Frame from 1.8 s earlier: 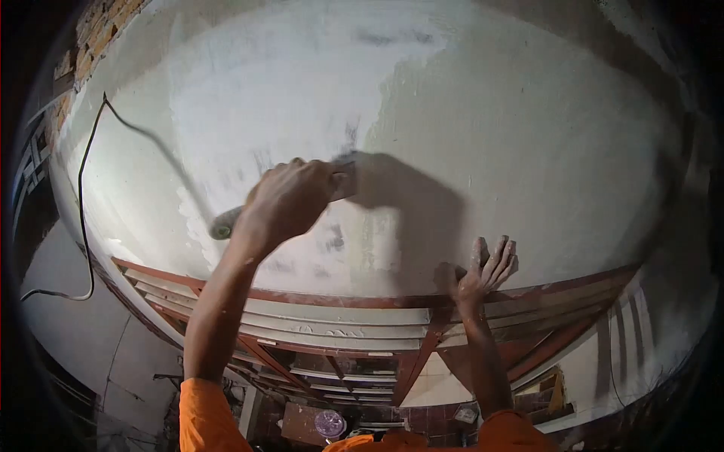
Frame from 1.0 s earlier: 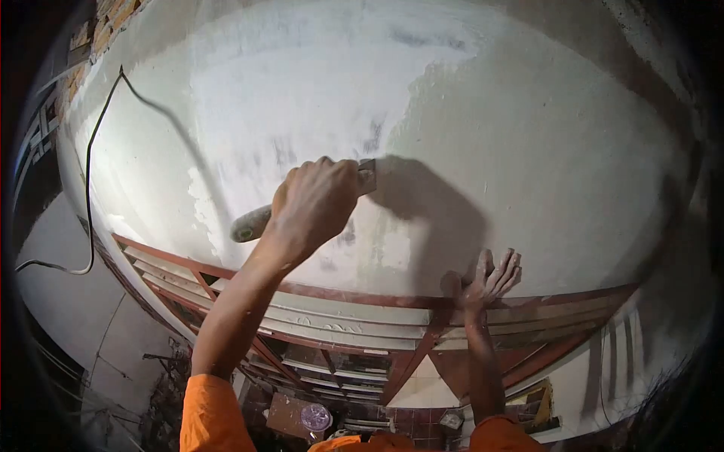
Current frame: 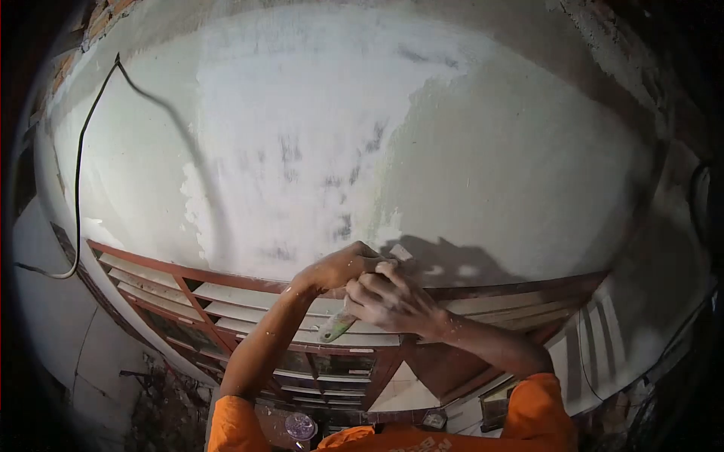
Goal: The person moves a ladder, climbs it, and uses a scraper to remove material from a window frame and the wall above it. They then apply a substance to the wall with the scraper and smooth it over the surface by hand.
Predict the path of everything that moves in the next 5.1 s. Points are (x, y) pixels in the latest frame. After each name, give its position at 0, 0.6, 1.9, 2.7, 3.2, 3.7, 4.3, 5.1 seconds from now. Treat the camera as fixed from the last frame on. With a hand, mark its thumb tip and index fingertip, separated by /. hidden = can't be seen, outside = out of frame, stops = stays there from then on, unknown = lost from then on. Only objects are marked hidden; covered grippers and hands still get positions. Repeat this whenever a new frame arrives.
metal scraper with green-grey handle: (362, 295) (321, 148) (453, 36) (458, 34) (462, 35) (485, 29) (472, 27) (462, 32)
left hand: (372, 277)/(382, 260) (334, 230)/(332, 201) (335, 230)/(330, 204) stops
right hand: (361, 299)/(353, 289) (287, 130)/(318, 141) (451, 13)/(442, 25) outside/(460, 9) outside/(460, 3) outside/(483, 7) outside/(463, 10) (443, 5)/(456, 28)

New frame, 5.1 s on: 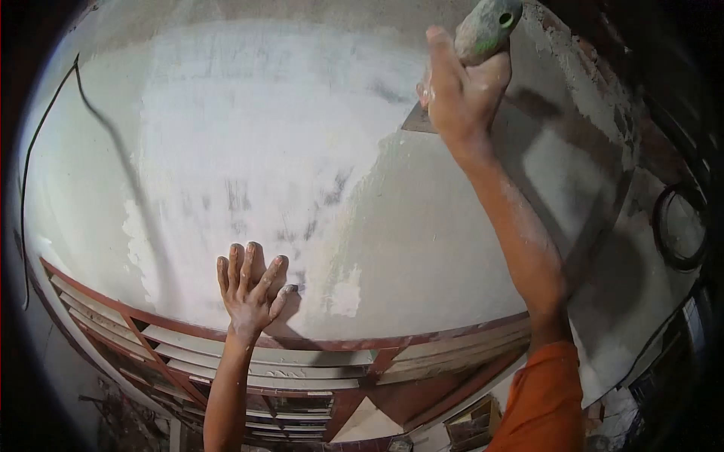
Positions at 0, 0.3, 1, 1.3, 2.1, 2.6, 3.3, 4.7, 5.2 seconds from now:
metal scraper with green-grey handle: (458, 68) (459, 67) (452, 70) (443, 74) (448, 62) (438, 97) (436, 82) (441, 59) (425, 84)
right hand: (440, 32)/(451, 62) (440, 28)/(450, 53) (439, 23)/(448, 51) (424, 34)/(447, 42) (441, 29)/(454, 45) (424, 54)/(452, 65) (411, 60)/(442, 53) (406, 35)/(438, 28) (402, 54)/(424, 59)

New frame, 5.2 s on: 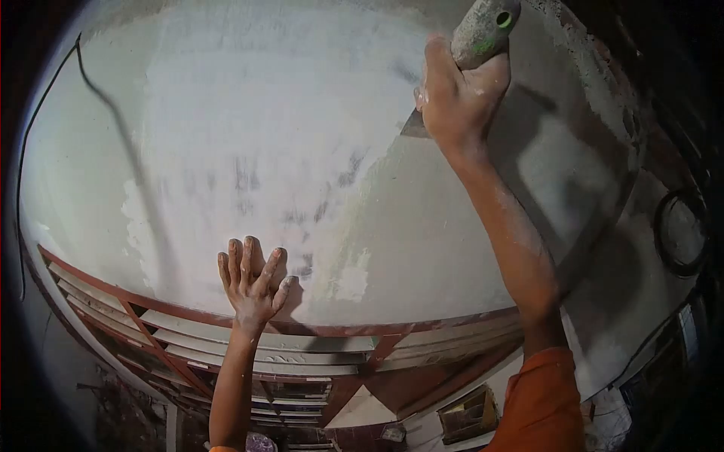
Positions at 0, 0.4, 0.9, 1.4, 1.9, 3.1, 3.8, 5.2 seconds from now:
metal scraper with green-grey handle: (459, 70) (489, 60) (462, 78) (468, 70) (493, 66) (459, 73) (345, 380) (332, 342)
right hand: (437, 35)/(460, 44) (467, 27)/(480, 45) (444, 43)/(458, 59) (447, 34)/(463, 51) (457, 31)/(476, 54) (435, 37)/(447, 54) (329, 384)/(334, 376) (334, 343)/(330, 330)

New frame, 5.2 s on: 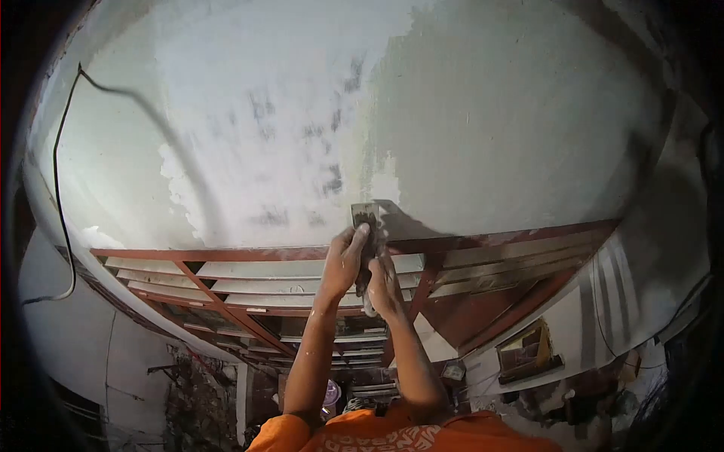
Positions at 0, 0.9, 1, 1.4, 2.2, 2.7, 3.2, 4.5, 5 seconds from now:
metal scraper with green-grey handle: (366, 255) (366, 225) (362, 235) (363, 245) (359, 242) (359, 232) (357, 239) (367, 242) (369, 245)
left hand: (367, 228)/(376, 237) (359, 188)/(367, 203) (357, 196)/(365, 210) (355, 204)/(361, 217) (353, 200)/(356, 217) (351, 192)/(356, 209) (350, 195)/(355, 214) (359, 197)/(365, 213) (358, 199)/(366, 211)
right hand: (370, 257)/(367, 245) (367, 219)/(372, 203) (364, 229)/(369, 211) (362, 235)/(365, 216) (358, 219)/(357, 212) (358, 218)/(367, 205) (354, 219)/(357, 210) (363, 225)/(366, 218) (367, 229)/(373, 213)

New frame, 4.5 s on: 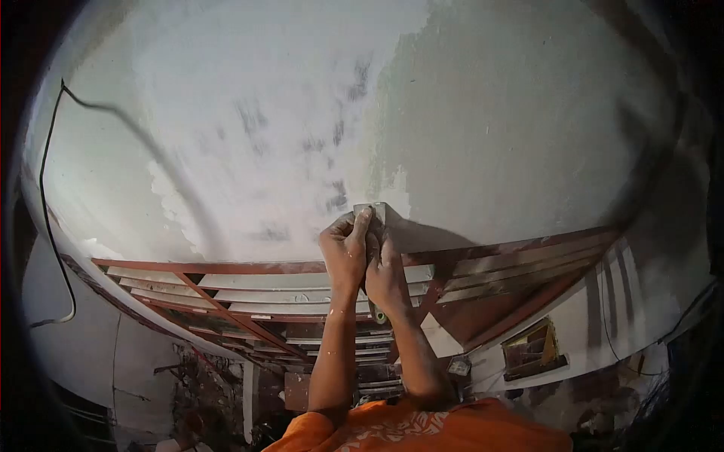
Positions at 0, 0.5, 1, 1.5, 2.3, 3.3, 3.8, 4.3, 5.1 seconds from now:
metal scraper with green-grey handle: (373, 260) (376, 263) (375, 257) (372, 255) (372, 260) (363, 253) (361, 245) (348, 241) (338, 226)
left hand: (364, 212)/(370, 230) (364, 214)/(371, 226) (364, 210)/(372, 223) (362, 205)/(366, 226) (359, 209)/(366, 225) (353, 197)/(357, 218) (348, 190)/(353, 210) (339, 185)/(346, 201) (328, 166)/(332, 188)
right hand: (369, 242)/(372, 232) (374, 246)/(380, 227) (369, 245)/(375, 226) (368, 241)/(370, 228) (369, 249)/(376, 225) (357, 247)/(368, 219) (353, 234)/(365, 204) (343, 239)/(357, 206) (333, 216)/(336, 198)

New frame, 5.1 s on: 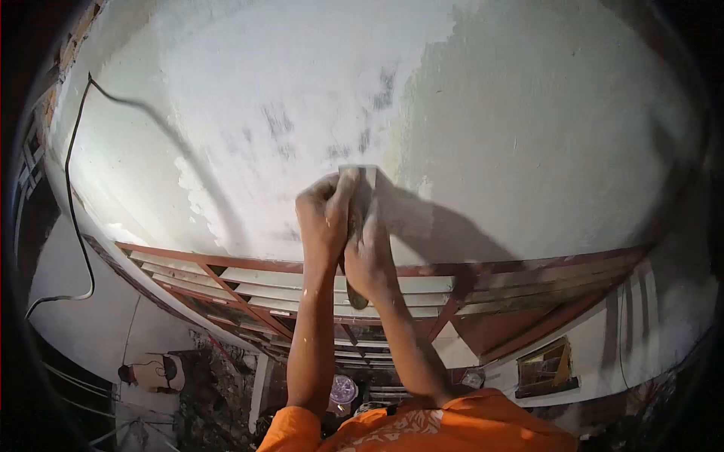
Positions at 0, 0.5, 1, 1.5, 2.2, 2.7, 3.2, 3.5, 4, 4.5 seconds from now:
metal scraper with green-grey handle: (358, 233) (362, 230) (364, 235) (369, 242) (387, 241) (392, 249) (394, 252) (393, 245) (390, 244) (387, 243)
left hand: (350, 173)/(354, 195) (355, 169)/(357, 186) (358, 169)/(360, 191) (364, 181)/(363, 200) (383, 194)/(388, 213) (384, 203)/(386, 223) (384, 205)/(390, 217) (385, 194)/(389, 215) (381, 189)/(387, 209) (379, 187)/(385, 208)
right hand: (353, 223)/(358, 205) (359, 226)/(370, 201) (359, 225)/(377, 192) (364, 228)/(380, 204) (380, 230)/(393, 205) (388, 236)/(395, 216) (389, 244)/(401, 214) (386, 235)/(399, 207) stops

